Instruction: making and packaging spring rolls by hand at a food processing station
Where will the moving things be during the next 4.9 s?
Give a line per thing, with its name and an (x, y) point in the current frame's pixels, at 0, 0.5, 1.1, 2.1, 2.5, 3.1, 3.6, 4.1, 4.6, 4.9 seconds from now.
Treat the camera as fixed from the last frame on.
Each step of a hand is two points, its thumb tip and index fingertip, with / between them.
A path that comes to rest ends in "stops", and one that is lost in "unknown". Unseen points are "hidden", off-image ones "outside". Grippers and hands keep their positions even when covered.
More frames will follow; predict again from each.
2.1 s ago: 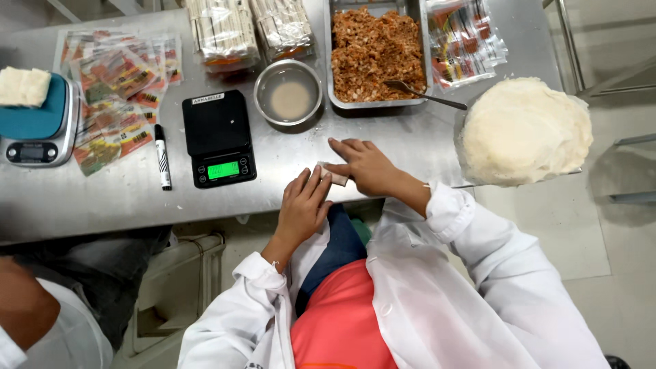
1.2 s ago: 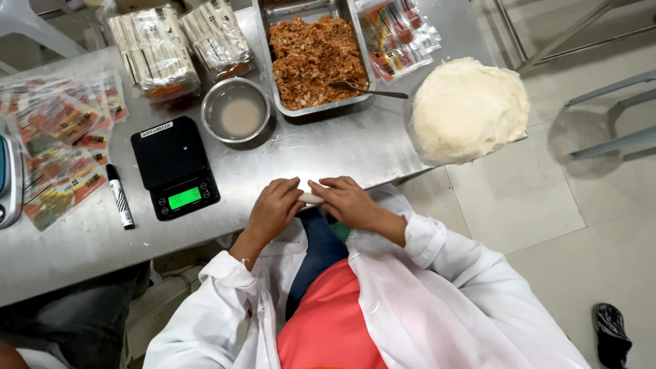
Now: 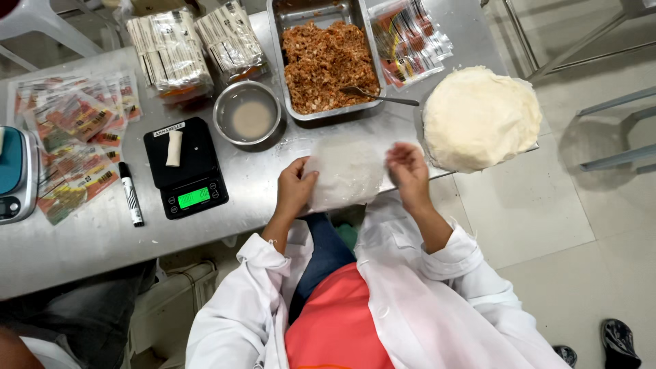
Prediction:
thin spring roll wrapper: (343, 172) (334, 189) (336, 173) (328, 171) (337, 165) (327, 166) (325, 170) (323, 170) (321, 169) (330, 166)
metal fork: (378, 97) (378, 97) (378, 97) (357, 109) (362, 105) (369, 100) stops
left hand: (315, 173)/(313, 159) (314, 181)/(309, 164) (319, 168)/(316, 163) (332, 206)/(333, 200) (327, 176)/(328, 171) (337, 187)/(326, 177) (332, 187)/(324, 182) (331, 187)/(324, 182) (330, 187)/(323, 180) (325, 176)/(319, 169)
right hand: (390, 163)/(397, 145) (348, 160)/(344, 156) (349, 146)/(355, 136) (374, 116)/(361, 109) (388, 137)/(369, 125) (337, 181)/(332, 163) (326, 135)/(324, 127) (330, 141)/(322, 126) (332, 179)/(328, 163) (338, 179)/(334, 163)

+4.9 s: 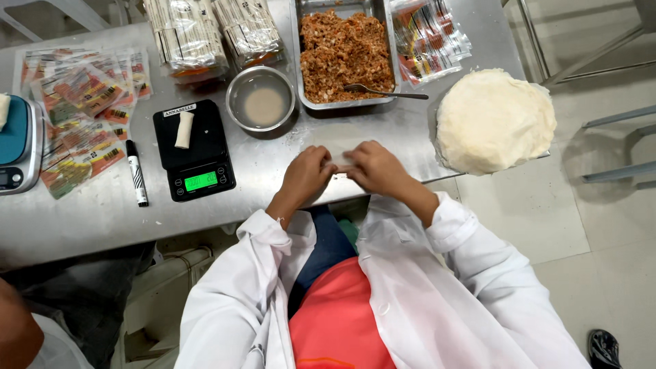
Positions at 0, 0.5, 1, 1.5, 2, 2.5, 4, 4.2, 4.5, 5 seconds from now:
thin spring roll wrapper: (339, 159) (339, 151) (335, 160) (337, 162) (333, 156) (331, 149) (320, 172) (323, 167) (319, 174) (163, 124)
left hand: (334, 168)/(328, 161) (332, 174)/(338, 156) (338, 185)/(338, 178) (333, 176)/(329, 173) (334, 169)/(326, 167) (331, 159)/(330, 152) (332, 200)/(318, 163) (336, 190)/(322, 152) (319, 178)/(317, 166) (172, 131)/(162, 135)
right hand: (346, 173)/(344, 156) (341, 170)/(334, 163) (339, 185)/(325, 171) (351, 164)/(350, 135) (340, 169)/(325, 156) (340, 153)/(329, 127) (335, 162)/(323, 158) (343, 162)/(327, 142) (324, 179)/(317, 155) (325, 168)/(320, 143)

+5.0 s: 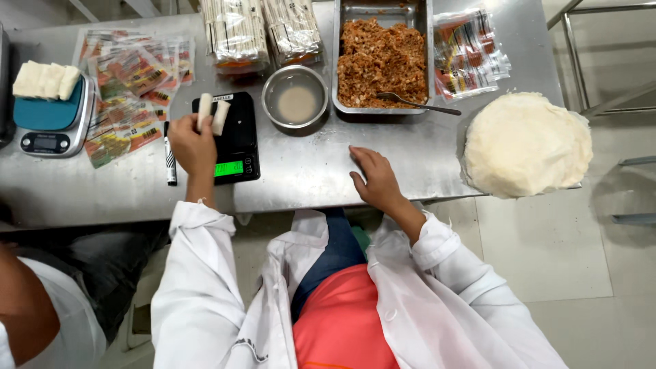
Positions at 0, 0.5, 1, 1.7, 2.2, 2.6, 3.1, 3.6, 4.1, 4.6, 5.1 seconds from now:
small white spring roll: (220, 117) (213, 109) (207, 120) stops
thin spring roll wrapper: hidden hidden hidden (478, 151) (379, 183) (362, 166) (363, 167) (363, 167) (362, 168) (379, 156) (357, 159)
metal fork: (416, 105) (416, 105) (416, 105) (416, 105) (416, 105) (416, 105) (416, 105) (419, 106) (413, 123) (415, 100) (421, 103)
left hand: (211, 118)/(201, 121) (218, 117)/(203, 108) (318, 162)/(278, 129) (368, 189)/(369, 175) (373, 170)/(372, 164) (343, 163)/(346, 154) (392, 170)/(373, 134) (370, 209)/(376, 182) (358, 204)/(359, 197) (362, 158)/(364, 144) (357, 184)/(353, 173)
right hand: (350, 172)/(349, 148) (357, 171)/(355, 152) (490, 184)/(489, 165) (489, 167)/(488, 168) (392, 179)/(412, 143) (357, 164)/(355, 141) (416, 109)/(429, 102) (425, 109)/(422, 103) (427, 132)/(421, 127) (430, 114)/(419, 105) (378, 168)/(370, 149)

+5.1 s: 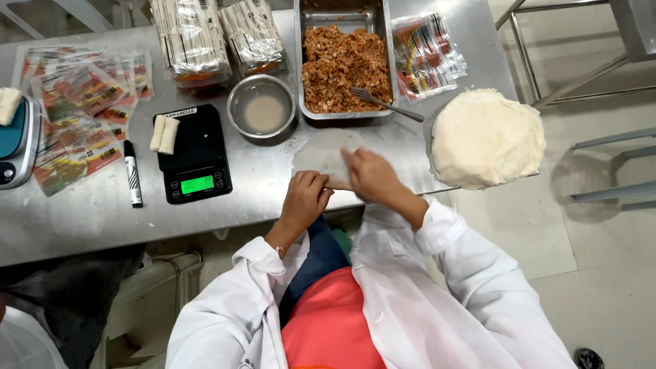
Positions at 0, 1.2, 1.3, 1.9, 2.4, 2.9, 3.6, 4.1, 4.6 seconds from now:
thin spring roll wrapper: (330, 164) (338, 156) (344, 162) (333, 167) (333, 163) (332, 161) (321, 166) (314, 182) (311, 184)
left hand: (332, 189)/(327, 178) (331, 178)/(336, 164) (328, 177)/(336, 159) (335, 187)/(328, 175) (330, 182)/(323, 176) (334, 175)/(329, 165) (320, 171)/(321, 164) (303, 184)/(307, 177) (311, 208)/(308, 187)
right hand: (351, 171)/(341, 153) (339, 175)/(332, 165) (360, 171)/(355, 162) (340, 186)/(325, 166) (336, 181)/(327, 165) (339, 172)/(331, 146) (330, 172)/(316, 158) (282, 149)/(272, 126) (333, 169)/(318, 162)

